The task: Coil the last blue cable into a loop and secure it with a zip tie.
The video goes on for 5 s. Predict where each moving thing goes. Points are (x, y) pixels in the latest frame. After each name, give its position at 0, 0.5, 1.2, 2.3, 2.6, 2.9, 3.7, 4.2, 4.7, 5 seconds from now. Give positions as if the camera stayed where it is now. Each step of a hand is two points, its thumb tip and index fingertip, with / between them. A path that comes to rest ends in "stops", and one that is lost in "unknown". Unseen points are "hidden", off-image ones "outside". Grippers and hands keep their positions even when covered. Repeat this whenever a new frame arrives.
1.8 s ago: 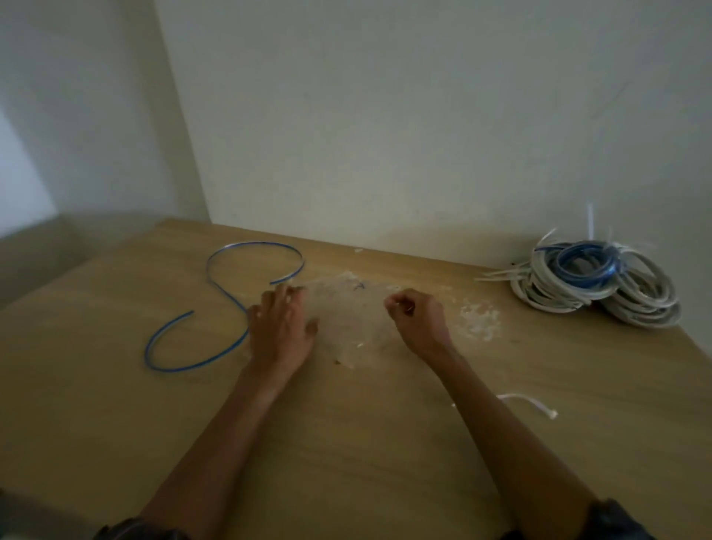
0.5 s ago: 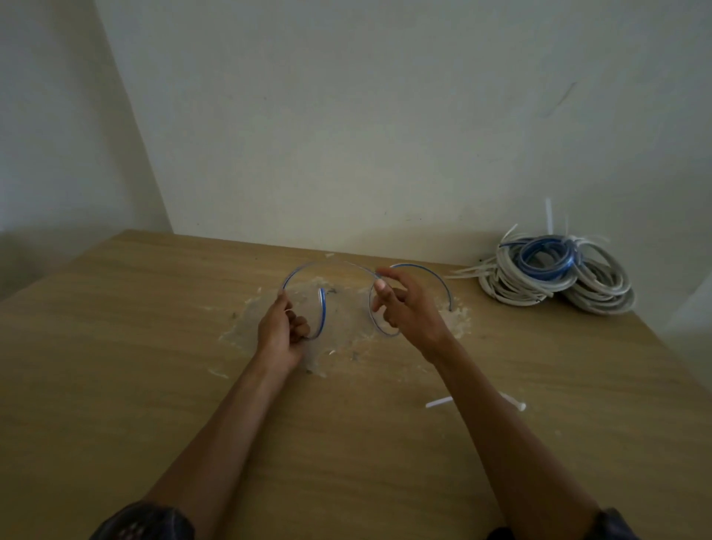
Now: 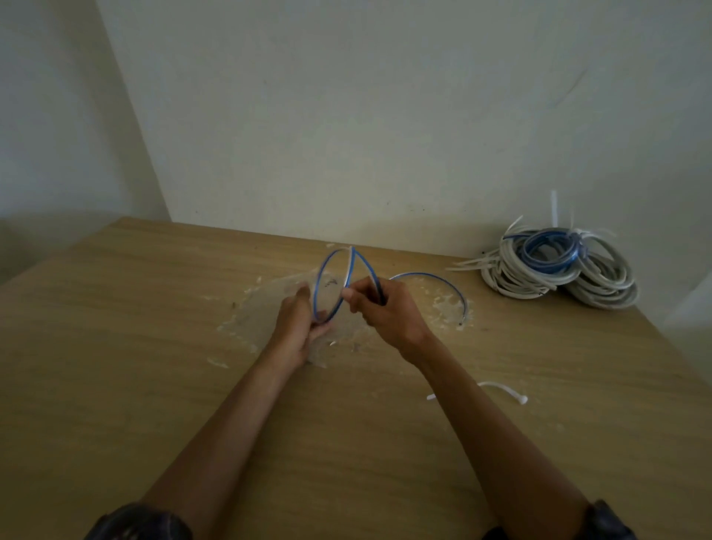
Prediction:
blue cable: (365, 265) (365, 264) (353, 306) (365, 333) (363, 307) (348, 301) (339, 292) (333, 316) (344, 313) (323, 298)
left hand: (302, 285)/(316, 293) (295, 276)/(315, 291) (302, 285)/(316, 285) (303, 283)/(301, 303) (299, 281)/(303, 304) (273, 280)/(272, 302) (289, 278)/(297, 300) (298, 283)/(293, 306) (308, 278)/(313, 296) (280, 268)/(280, 290)
right hand: (346, 294)/(349, 303) (363, 285)/(359, 293) (336, 331)/(333, 338) (430, 283)/(427, 284) (430, 260)/(417, 269) (437, 274)/(422, 289) (314, 326)/(313, 318) (353, 298)/(346, 264) (359, 288)/(355, 266) (353, 320)/(348, 303)

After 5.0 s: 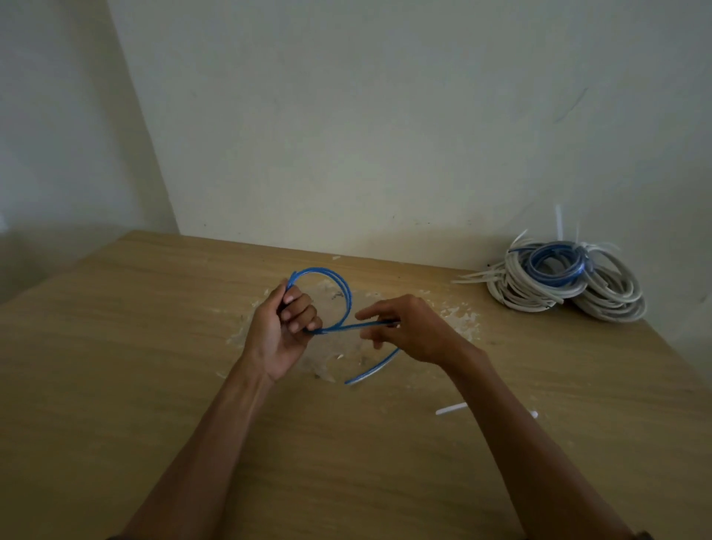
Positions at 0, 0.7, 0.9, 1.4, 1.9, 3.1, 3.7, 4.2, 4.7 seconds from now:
blue cable: (332, 312) (346, 306) (349, 306) (352, 330) (346, 334) (410, 348) (393, 354) (405, 380) (405, 388)
white zip tie: (458, 406) (458, 406) (458, 406) (458, 406) (458, 406) (458, 406) (452, 322) (415, 335) (416, 338)
left hand: (289, 281)/(289, 303) (302, 286)/(301, 308) (308, 290)/(307, 313) (332, 289)/(337, 324) (319, 289)/(331, 321) (385, 310)/(387, 337) (367, 314)/(366, 338) (402, 319)/(410, 341) (411, 326)/(419, 350)
right hand: (361, 333)/(356, 317) (402, 286)/(410, 265) (402, 278)/(393, 265) (368, 304)/(353, 284) (363, 299)/(356, 284) (431, 313)/(420, 319) (456, 307)/(463, 306) (422, 319)/(432, 305) (424, 320)/(428, 300)

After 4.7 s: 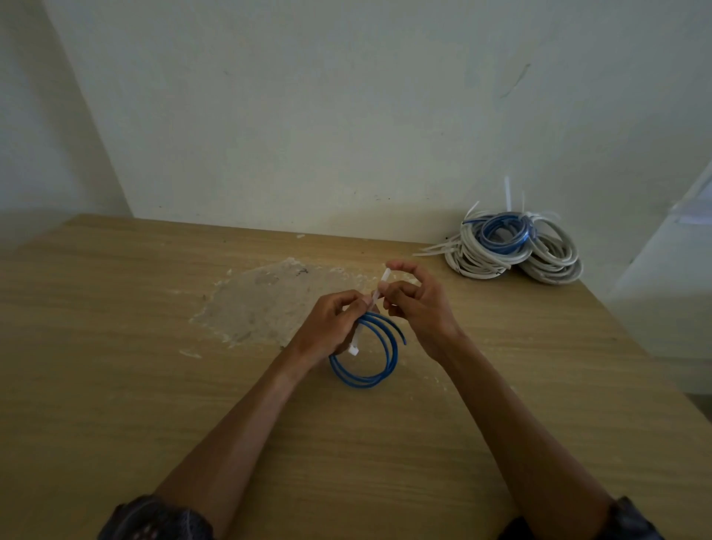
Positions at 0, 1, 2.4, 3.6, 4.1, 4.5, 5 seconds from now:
blue cable: (365, 351) (361, 341) (350, 338) (354, 330) (349, 328) (351, 333) (354, 343)
white zip tie: (373, 303) (348, 301) (354, 297) (368, 297) (363, 297) (364, 297) (368, 305)
left hand: (369, 294)/(378, 315) (352, 291)/(350, 307) (359, 284)/(361, 272) (351, 296)/(363, 278) (354, 289)/(358, 281) (354, 289)/(358, 277) (360, 285)/(367, 291)
right hand: (381, 287)/(386, 269) (358, 297)/(361, 297) (370, 280)/(351, 297) (372, 283)/(368, 281) (367, 288)/(365, 286) (367, 283)/(364, 276) (382, 285)/(381, 289)

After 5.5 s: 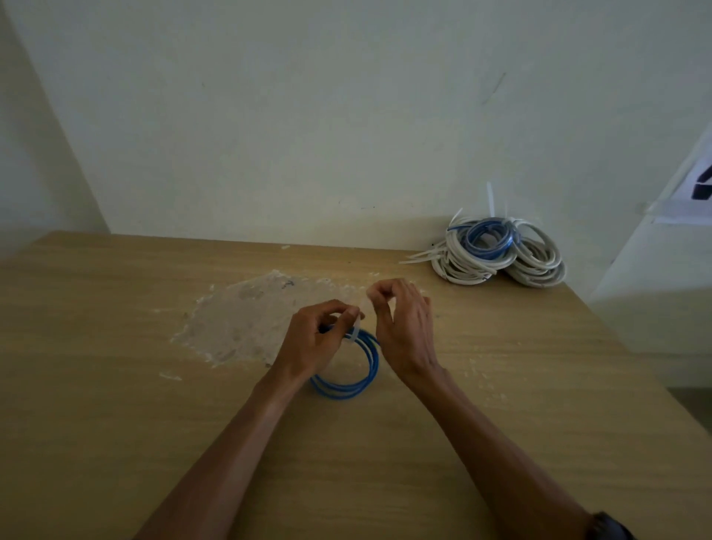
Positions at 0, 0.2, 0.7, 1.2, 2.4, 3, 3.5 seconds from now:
blue cable: (345, 363) (346, 361) (344, 361) (352, 358) (368, 365) (341, 349) (351, 339)
white zip tie: (357, 325) (358, 324) (354, 316) (360, 298) (380, 296) (330, 289) (342, 279)
left hand: (357, 306)/(362, 313) (353, 308)/(360, 319) (350, 309)/(356, 323) (348, 305)/(358, 316) (373, 317)/(384, 318) (333, 300)/(344, 302) (326, 295)/(339, 302)
right hand: (374, 293)/(371, 299) (370, 292)/(370, 290) (362, 298)/(361, 294) (362, 299)/(358, 297) (383, 294)/(375, 302) (348, 317)/(346, 307) (359, 330)/(358, 321)

